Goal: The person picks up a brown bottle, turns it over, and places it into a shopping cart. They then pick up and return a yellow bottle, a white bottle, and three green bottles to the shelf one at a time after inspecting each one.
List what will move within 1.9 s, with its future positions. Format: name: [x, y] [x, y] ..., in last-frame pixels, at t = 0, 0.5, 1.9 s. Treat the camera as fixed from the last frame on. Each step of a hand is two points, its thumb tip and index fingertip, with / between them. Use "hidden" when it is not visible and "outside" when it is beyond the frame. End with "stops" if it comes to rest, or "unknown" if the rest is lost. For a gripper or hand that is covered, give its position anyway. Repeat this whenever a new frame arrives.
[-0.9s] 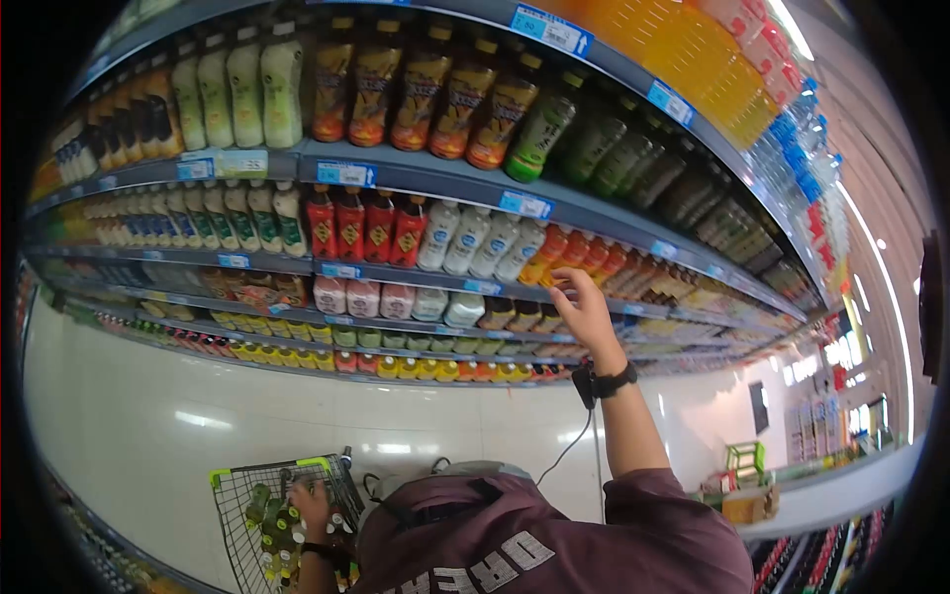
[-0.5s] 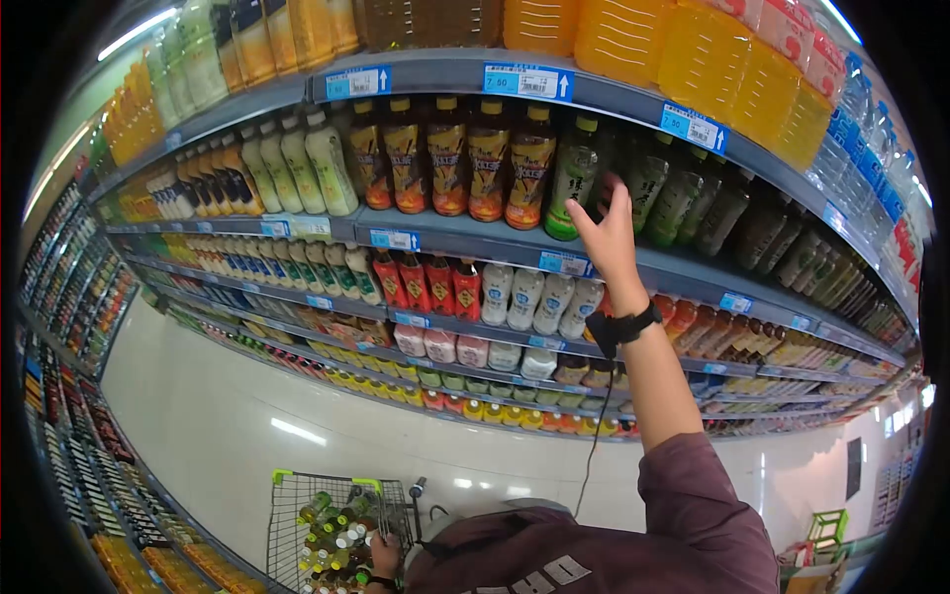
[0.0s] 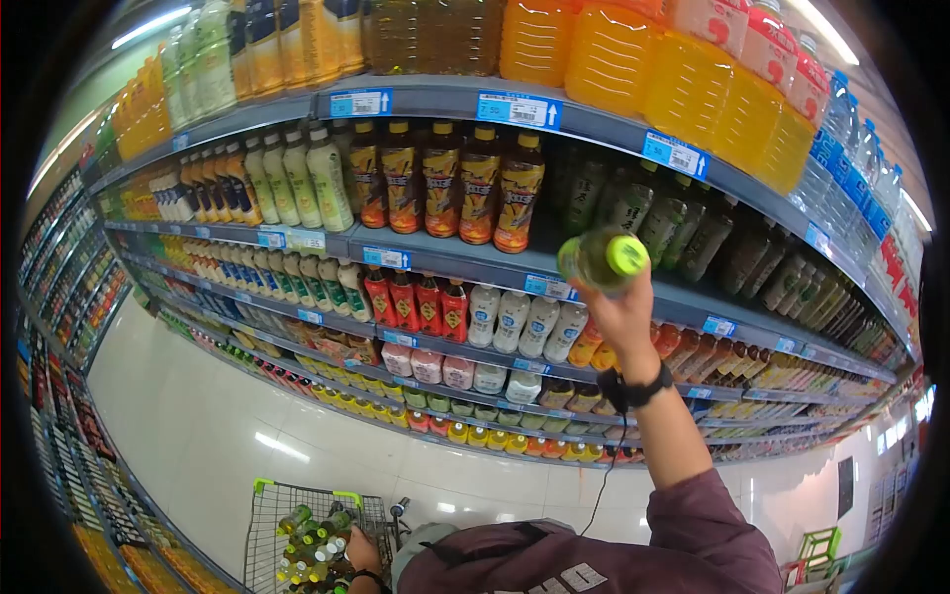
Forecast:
green tea bottle with lime cap: [600, 258] [589, 381] [374, 430]
left hand: [364, 532]/[359, 535] [349, 500]/[343, 497] [307, 385]/[336, 375]
right hand: [572, 285]/[611, 240] [579, 418]/[590, 352] [390, 486]/[401, 439]

